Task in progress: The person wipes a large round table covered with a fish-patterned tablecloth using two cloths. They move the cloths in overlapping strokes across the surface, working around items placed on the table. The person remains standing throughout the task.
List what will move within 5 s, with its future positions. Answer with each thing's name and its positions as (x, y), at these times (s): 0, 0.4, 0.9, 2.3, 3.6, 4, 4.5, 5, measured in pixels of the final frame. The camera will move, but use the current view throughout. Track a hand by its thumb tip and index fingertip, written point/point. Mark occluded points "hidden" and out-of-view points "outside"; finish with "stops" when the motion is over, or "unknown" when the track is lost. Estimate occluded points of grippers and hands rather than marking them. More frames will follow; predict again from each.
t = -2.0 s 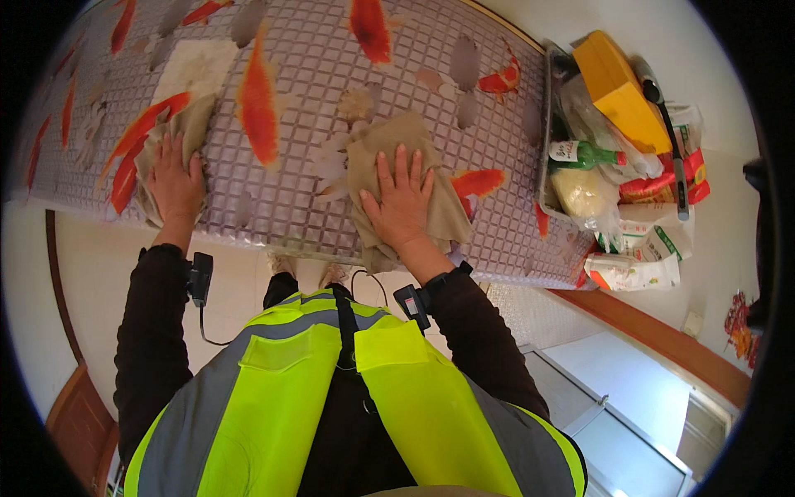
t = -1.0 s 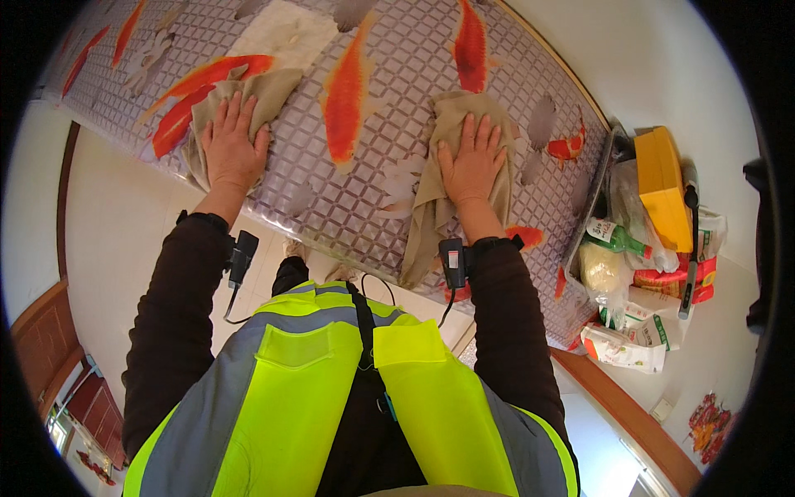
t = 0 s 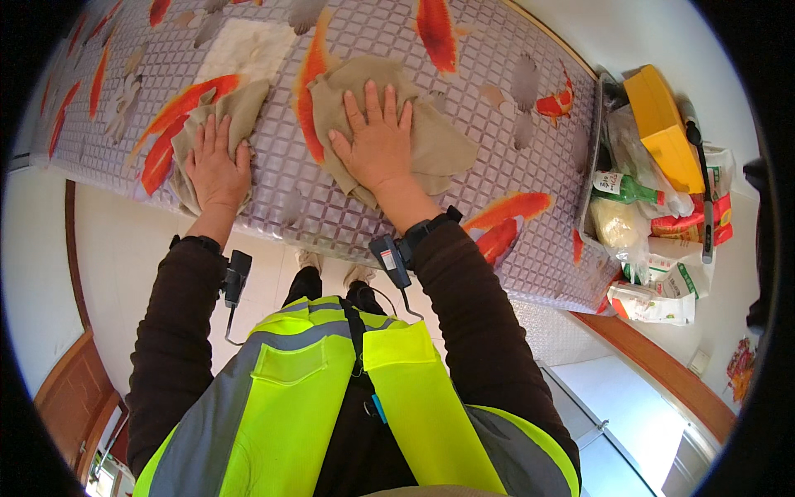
khaki wiping cloth: (418, 129) (389, 146) (505, 153) (499, 133) (549, 115) (531, 179) (469, 213) (472, 211)

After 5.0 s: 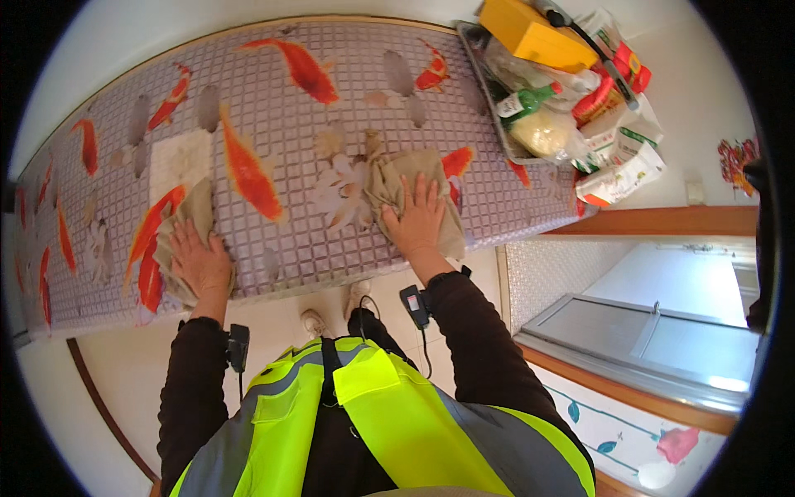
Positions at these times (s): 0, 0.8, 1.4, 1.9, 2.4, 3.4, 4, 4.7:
khaki wiping cloth: (412, 196) (417, 102) (384, 59) (331, 49) (444, 73) (365, 224) (406, 143) (414, 86)
left hand: (210, 235)/(186, 217) (204, 249)/(182, 229) (213, 256)/(187, 233) (209, 260)/(184, 238) (208, 257)/(184, 233) (210, 236)/(186, 217) (210, 243)/(186, 224) (203, 252)/(180, 232)
right hand: (386, 208)/(405, 176) (408, 98)/(423, 87) (358, 56)/(388, 41) (321, 55)/(326, 33) (435, 72)/(454, 61) (356, 260)/(361, 219) (395, 149)/(418, 123) (404, 83)/(423, 66)

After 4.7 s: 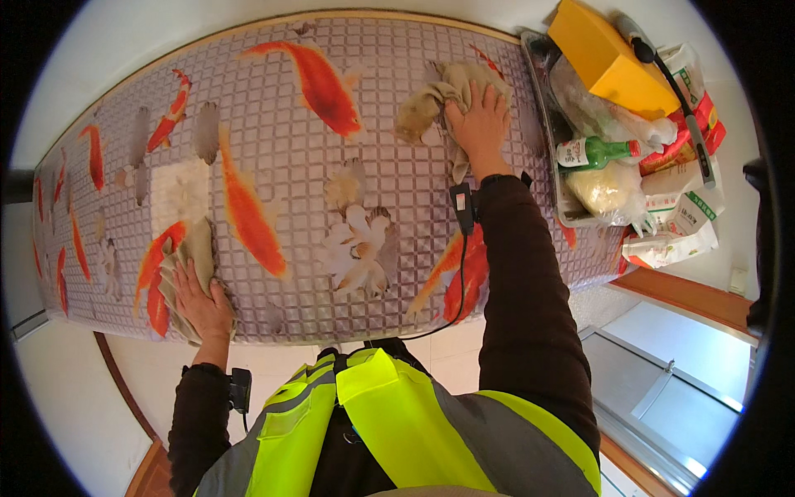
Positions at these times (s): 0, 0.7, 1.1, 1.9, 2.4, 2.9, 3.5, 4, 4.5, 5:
khaki wiping cloth: (191, 280) (193, 266) (196, 260) (182, 271) (236, 239) (302, 291) (152, 283) (149, 248) (365, 193) (295, 145)
khaki wiping cloth: (462, 106) (512, 228) (444, 270) (569, 238) (559, 233) (387, 255) (218, 233) (468, 201) (492, 215) (497, 216)
left hand: (211, 280)/(187, 259) (208, 265)/(186, 245) (211, 260)/(189, 240) (194, 270)/(174, 251) (274, 222)/(243, 201) (342, 324)/(343, 288) (167, 286)/(150, 265) (161, 220)/(140, 219) (422, 219)/(416, 178) (324, 162)/(325, 126)
right hand: (449, 101)/(475, 80) (495, 236)/(526, 218) (411, 287)/(445, 258) (567, 239)/(587, 236) (542, 231)/(565, 228) (366, 292)/(381, 250) (212, 272)/(197, 233) (468, 218)/(490, 189) (484, 223)/(512, 201) (493, 226)/(516, 203)

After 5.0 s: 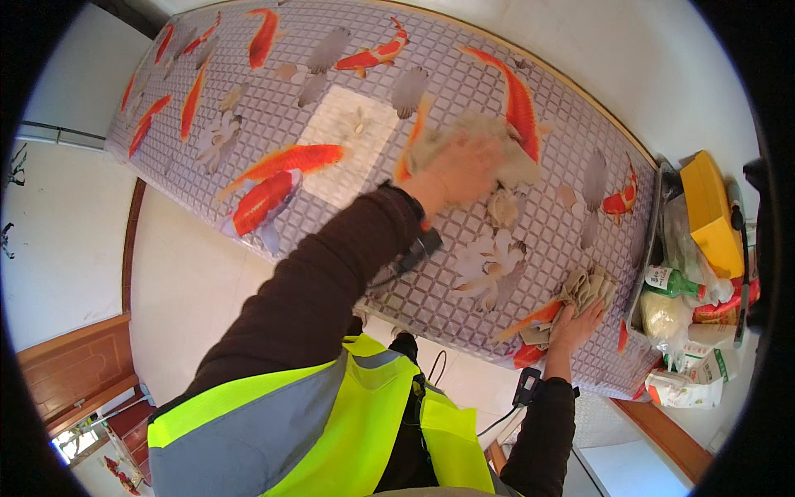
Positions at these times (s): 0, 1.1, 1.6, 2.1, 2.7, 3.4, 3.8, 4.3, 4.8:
khaki wiping cloth: (472, 152) (407, 88) (512, 270) (335, 113) (343, 220) (217, 167) (339, 146) (338, 222) (216, 176)
khaki wiping cloth: (579, 298) (575, 301) (580, 303) (578, 304) (583, 298) (524, 258) stops
left hand: (488, 181)/(504, 153) (457, 88)/(442, 59) (504, 329)/(532, 314) (354, 122)/(353, 94) (382, 248)/(376, 208) (238, 164)/(224, 151) (386, 155)/(375, 126) (342, 257)/(364, 226) (236, 176)/(219, 162)
right hand: (573, 306)/(598, 296) (566, 304)/(595, 294) (568, 303)/(596, 293) (575, 302)/(601, 293) (583, 293)/(608, 292) (510, 264)/(545, 248) (508, 265)/(545, 250) (515, 264)/(549, 250) (517, 263)/(549, 249)

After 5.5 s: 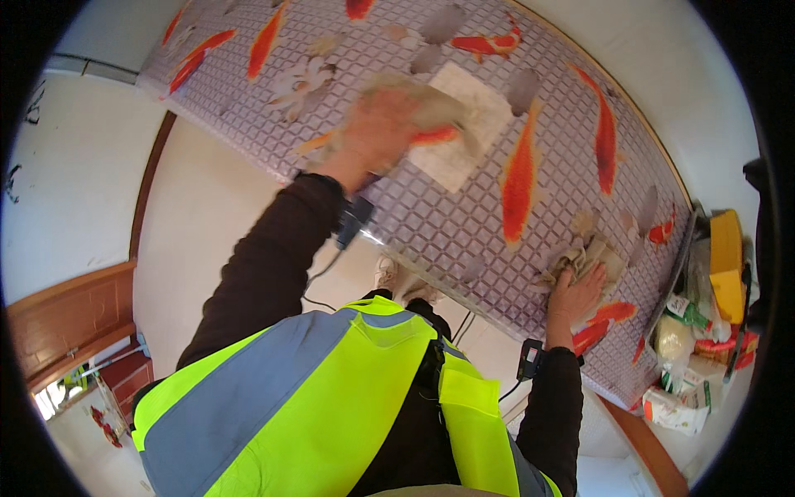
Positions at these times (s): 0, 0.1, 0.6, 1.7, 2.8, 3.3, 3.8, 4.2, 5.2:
khaki wiping cloth: (397, 114) (338, 98) (313, 103) (313, 103) (307, 99) (320, 100) (313, 98) (311, 103) (309, 106)
khaki wiping cloth: (583, 265) (583, 264) (540, 219) (592, 313) (612, 338) (535, 275) (471, 179) (621, 275) (482, 62)
left hand: (407, 131)/(414, 107) (359, 110)/(352, 87) (332, 108)/(315, 90) (328, 107)/(312, 89) (321, 100)/(304, 83) (339, 102)/(319, 82) (332, 102)/(316, 82) (324, 109)/(309, 90) (319, 121)/(307, 98)
right hand: (569, 268)/(600, 261) (568, 268)/(599, 260) (499, 217)/(537, 201) (569, 305)/(595, 310) (600, 340)/(615, 348) (490, 277)/(528, 267) (444, 200)/(464, 163) (612, 279)/(633, 278) (462, 76)/(475, 48)

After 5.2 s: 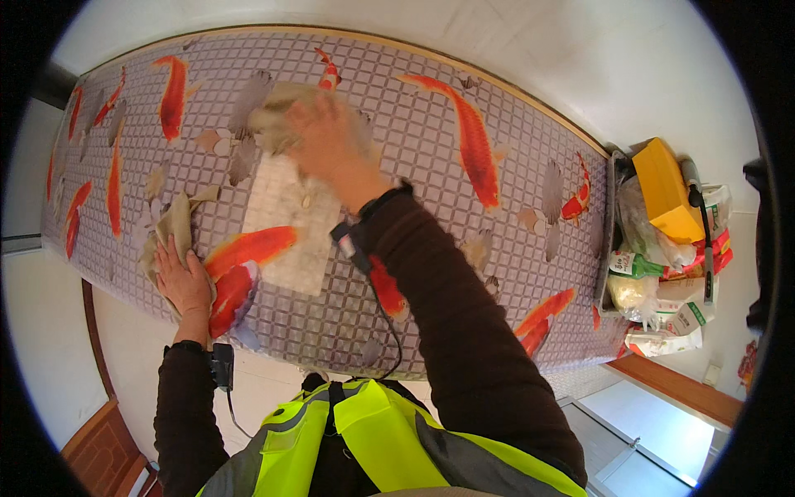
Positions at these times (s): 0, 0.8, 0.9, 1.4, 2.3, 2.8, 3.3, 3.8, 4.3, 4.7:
khaki wiping cloth: (308, 122) (552, 145) (507, 105) (316, 134) (454, 182) (307, 268) (532, 223) (558, 321) (338, 270) (413, 303)
left hand: (188, 253)/(169, 234) (185, 255)/(165, 236) (187, 255)/(166, 236) (185, 252)/(166, 233) (193, 244)/(172, 226) (191, 238)/(171, 221) (181, 239)/(163, 223) (184, 240)/(165, 225) (192, 237)/(171, 221) (186, 231)/(167, 214)
right hand: (292, 149)/(297, 108) (534, 136)/(551, 136) (485, 102)/(507, 98) (290, 165)/(287, 124) (423, 186)/(445, 160) (287, 300)/(275, 261) (515, 237)/(538, 216) (546, 310)/(564, 311) (305, 311)/(305, 270) (387, 331)/(397, 294)

